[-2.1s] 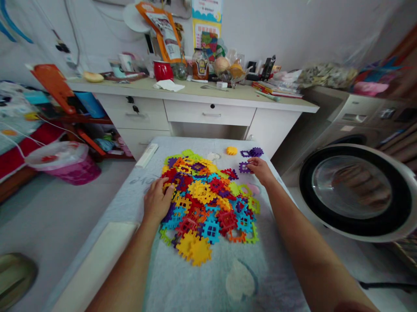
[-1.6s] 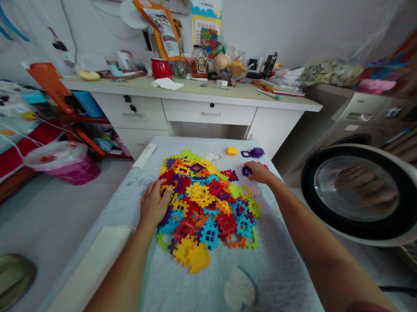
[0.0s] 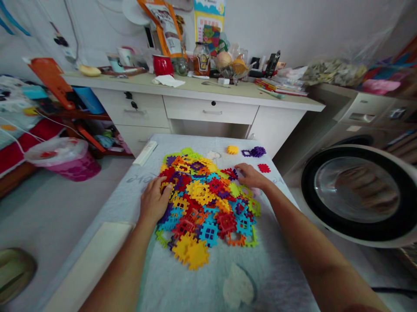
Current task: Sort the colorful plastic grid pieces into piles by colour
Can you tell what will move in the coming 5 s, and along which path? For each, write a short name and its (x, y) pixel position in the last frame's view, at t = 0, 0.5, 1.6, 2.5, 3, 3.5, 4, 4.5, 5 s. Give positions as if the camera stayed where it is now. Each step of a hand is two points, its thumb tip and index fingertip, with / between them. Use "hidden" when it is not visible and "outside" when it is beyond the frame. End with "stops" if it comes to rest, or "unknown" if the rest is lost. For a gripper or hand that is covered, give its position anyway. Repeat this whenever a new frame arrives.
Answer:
purple grid piece: (233, 174) (235, 174) (241, 174) (260, 150) stops
red grid piece: (227, 172) (227, 172) (227, 172) (227, 172) (227, 172) (241, 173) (249, 172) (265, 167) (265, 167)
right hand: (239, 180)/(233, 170) (241, 178)/(236, 173) (247, 181)/(250, 183) (262, 152)/(267, 153) (233, 176)/(231, 168) (247, 174)/(242, 171) (252, 177)/(252, 176) (269, 170)/(269, 168) (271, 171)/(269, 169)

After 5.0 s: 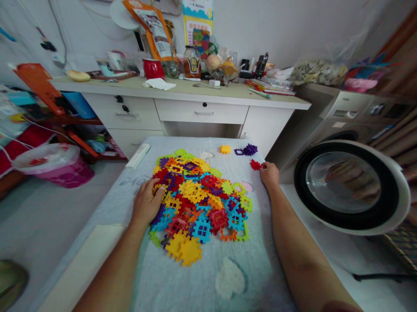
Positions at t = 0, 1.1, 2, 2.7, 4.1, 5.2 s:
lime green solid piece: (227, 186) (227, 186) (260, 178) (262, 179) (264, 180) (266, 181)
lime green ring piece: (239, 188) (239, 188) (239, 188) (239, 188) (239, 188) (247, 184)
right hand: (262, 168)/(261, 166) (243, 170)/(242, 167) (261, 172)/(262, 171) (260, 182)/(265, 174) (262, 182)/(268, 174) (255, 183)/(251, 180)

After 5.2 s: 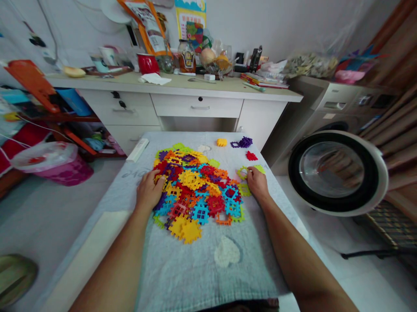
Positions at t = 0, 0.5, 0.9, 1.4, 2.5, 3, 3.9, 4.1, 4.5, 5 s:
lime green ring piece: (242, 173) (248, 171) (260, 169) (259, 169) (258, 168) hidden hidden hidden hidden hidden
lime green grid piece: (244, 189) (244, 189) (244, 189) (244, 189) (250, 176) (260, 169) stops
right hand: (249, 171)/(246, 169) (246, 172)/(250, 166) (256, 170)/(262, 167) (256, 169)/(263, 164) (248, 180)/(251, 173) (257, 170)/(263, 167) (257, 172)/(264, 167) (258, 173)/(266, 166) (233, 198)/(235, 186) (233, 193)/(233, 182)

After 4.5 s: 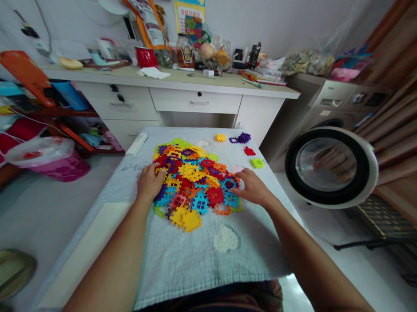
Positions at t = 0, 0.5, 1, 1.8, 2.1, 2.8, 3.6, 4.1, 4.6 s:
blue frame piece: (229, 185) (231, 178) (262, 168) (265, 175) (264, 177) (264, 179) (264, 179) (264, 179) hidden
blue grid piece: (231, 199) (231, 199) (231, 199) (231, 199) (231, 199) (231, 199) (233, 187) (233, 188) (252, 172)
right hand: (231, 189)/(233, 178) (232, 185)/(232, 175) (260, 173)/(266, 168) (262, 178)/(268, 174) (261, 180)/(267, 174) (240, 187)/(238, 178) (233, 194)/(231, 183) (232, 195)/(230, 184) (256, 173)/(258, 174)

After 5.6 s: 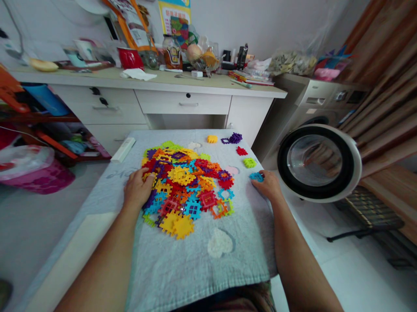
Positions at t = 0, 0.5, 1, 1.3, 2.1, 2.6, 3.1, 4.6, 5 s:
red solid piece: (225, 183) (225, 183) (225, 183) (226, 183) (231, 186) (232, 186) (232, 186) (241, 149) (241, 150)
right hand: (253, 180)/(258, 174) (252, 179)/(257, 171) (234, 182)/(234, 178) (224, 190)/(225, 187) (233, 178)/(233, 181) (232, 194)/(230, 180) (233, 194)/(227, 182) (244, 154)/(240, 146) (228, 165)/(223, 158)

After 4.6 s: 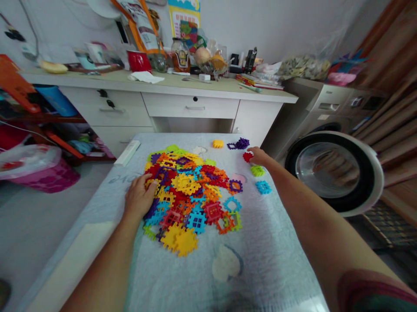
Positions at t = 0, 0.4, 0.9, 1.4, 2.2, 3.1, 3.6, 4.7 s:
orange frame piece: (220, 173) (220, 173) (220, 173) (217, 171) (216, 169) (261, 181) (272, 206) (270, 210)
right hand: (251, 161)/(247, 152) (236, 174)/(230, 166) (215, 174)/(219, 168) (213, 174)/(216, 163) (211, 173)/(216, 166) (256, 187)/(259, 175) (269, 213)/(269, 199) (261, 189)/(267, 180)

